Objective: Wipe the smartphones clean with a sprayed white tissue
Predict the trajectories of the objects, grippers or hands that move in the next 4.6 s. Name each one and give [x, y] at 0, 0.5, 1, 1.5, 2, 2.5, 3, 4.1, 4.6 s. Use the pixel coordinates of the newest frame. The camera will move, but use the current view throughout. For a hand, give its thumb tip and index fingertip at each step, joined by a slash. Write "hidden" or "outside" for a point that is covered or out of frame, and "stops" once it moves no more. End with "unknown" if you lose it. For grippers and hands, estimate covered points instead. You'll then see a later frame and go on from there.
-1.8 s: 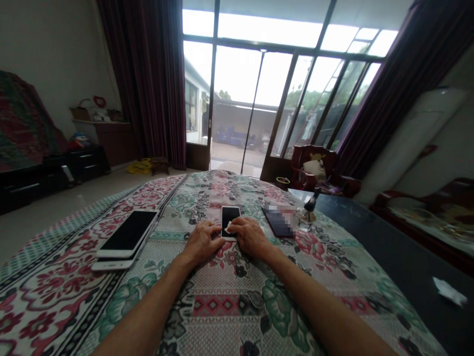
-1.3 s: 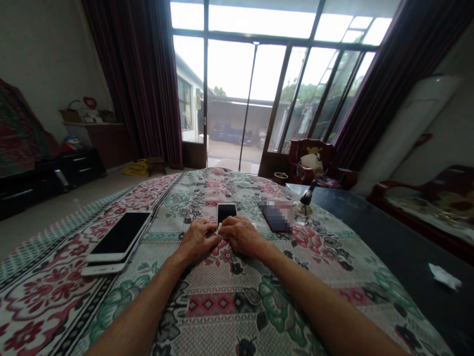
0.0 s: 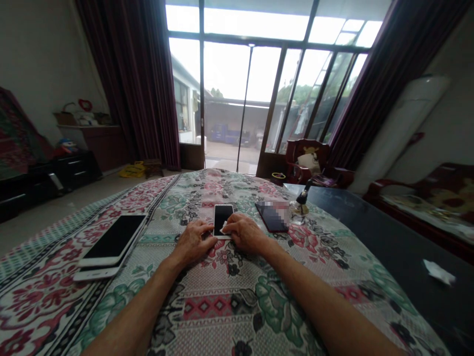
left hand: [215, 237]/[217, 230] [215, 236]/[217, 230] [214, 236]/[218, 228] [216, 234]/[217, 230] [209, 232]/[217, 227] stops
right hand: [232, 231]/[222, 233] [231, 230]/[221, 231] [234, 231]/[223, 231] [232, 230]/[221, 230] [227, 234]/[221, 238] [228, 233]/[220, 237] [236, 232]/[227, 238] stops

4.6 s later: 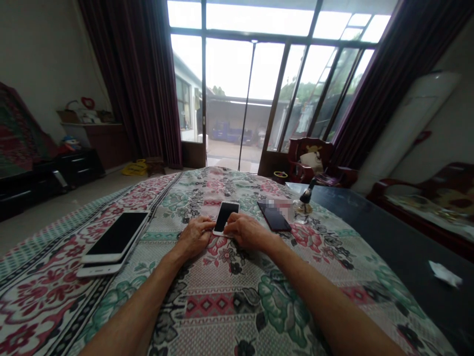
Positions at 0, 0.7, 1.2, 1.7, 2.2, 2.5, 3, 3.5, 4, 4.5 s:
right hand: [233, 232]/[228, 239] [240, 233]/[230, 240] [226, 234]/[220, 240] [227, 234]/[221, 239] [238, 233]/[231, 238] [240, 226]/[231, 228] [240, 223]/[232, 225] [228, 222]/[223, 222] [228, 223]/[220, 224] [232, 215]/[230, 218]

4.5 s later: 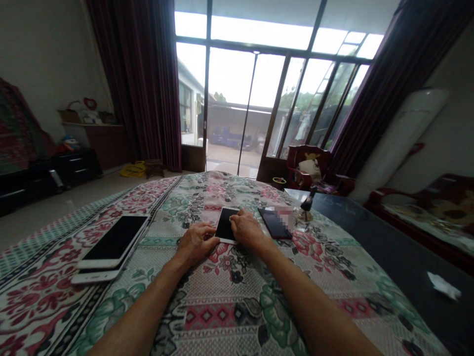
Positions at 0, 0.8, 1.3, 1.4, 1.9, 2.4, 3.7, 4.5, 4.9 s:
white tissue: hidden hidden [219, 225] hidden hidden hidden hidden [226, 234] [229, 217]
right hand: [233, 221]/[231, 224] [235, 220]/[227, 219] [224, 234]/[219, 235] [227, 236]/[219, 237] [229, 220]/[221, 223] [225, 220]/[219, 222] [229, 215]/[220, 215] [236, 239]/[223, 240] [236, 218]/[226, 219]

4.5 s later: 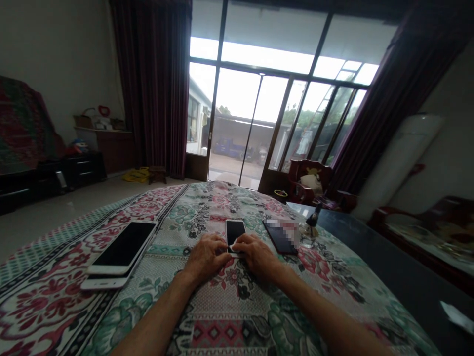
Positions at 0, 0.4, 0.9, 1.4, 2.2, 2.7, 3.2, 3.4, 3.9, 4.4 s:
white tissue: [233, 246] [235, 228] [237, 229] [238, 245] hidden hidden hidden [246, 250] [246, 253] hidden
right hand: [243, 251]/[229, 252] [242, 230]/[231, 230] [246, 231]/[234, 232] [248, 249]/[236, 250] [246, 252]/[241, 259] [246, 255]/[240, 262] [245, 257]/[238, 264] [253, 253]/[248, 261] [254, 255]/[246, 264] [250, 256]/[244, 265]

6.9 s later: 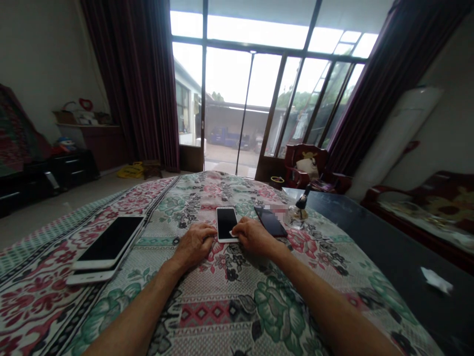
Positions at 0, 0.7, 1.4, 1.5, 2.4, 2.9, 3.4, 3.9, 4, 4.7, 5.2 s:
white smartphone with black screen: [227, 223] [227, 225] [226, 228] [226, 229] [219, 252] [215, 248] [207, 238] [205, 228] [204, 227] [207, 228] [209, 228]
white tissue: [233, 232] [233, 222] [231, 222] [231, 223] [224, 231] [227, 227] [226, 224] [226, 227] [227, 223] [235, 236] [234, 237]
left hand: [211, 237]/[220, 235] [212, 236]/[221, 233] [213, 240]/[225, 242] [212, 240]/[223, 242] [214, 243]/[221, 232] [218, 268]/[224, 235] [213, 251]/[214, 228] [214, 239]/[212, 223] [213, 237]/[211, 221] [217, 236]/[216, 223] [220, 237]/[216, 224]
right hand: [239, 233]/[232, 236] [238, 223]/[232, 226] [238, 223]/[230, 223] [237, 223]/[230, 224] [229, 228]/[220, 230] [232, 226]/[223, 228] [233, 224]/[225, 225] [228, 222]/[222, 221] [230, 217]/[225, 215] [227, 215]/[224, 216] [226, 215]/[225, 215]

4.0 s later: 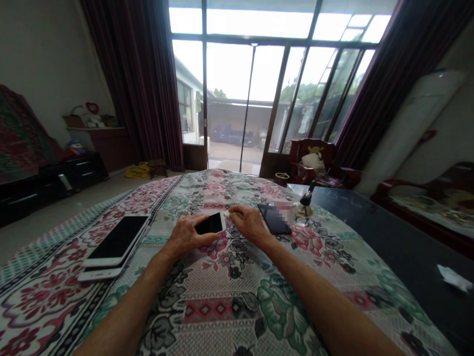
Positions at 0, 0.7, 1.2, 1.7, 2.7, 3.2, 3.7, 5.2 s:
white smartphone with black screen: [207, 225] [210, 227] [212, 226] [216, 229] [212, 233] [215, 235] [208, 232] [217, 240]
white tissue: [230, 221] [238, 234] [236, 235] [237, 242] [233, 249] [236, 247] [235, 250] [240, 257]
left hand: [216, 235]/[214, 219] [219, 234]/[218, 221] [223, 235]/[219, 222] [226, 240]/[222, 226] [224, 242]/[217, 225] [226, 246]/[220, 230] [221, 241]/[213, 230] [227, 253]/[220, 236]
right hand: [233, 215]/[227, 213] [229, 213]/[227, 214] [229, 213]/[227, 213] [232, 221]/[230, 219] [231, 229]/[229, 224] [236, 228]/[233, 224] [233, 230]/[230, 226] [238, 232]/[233, 230]

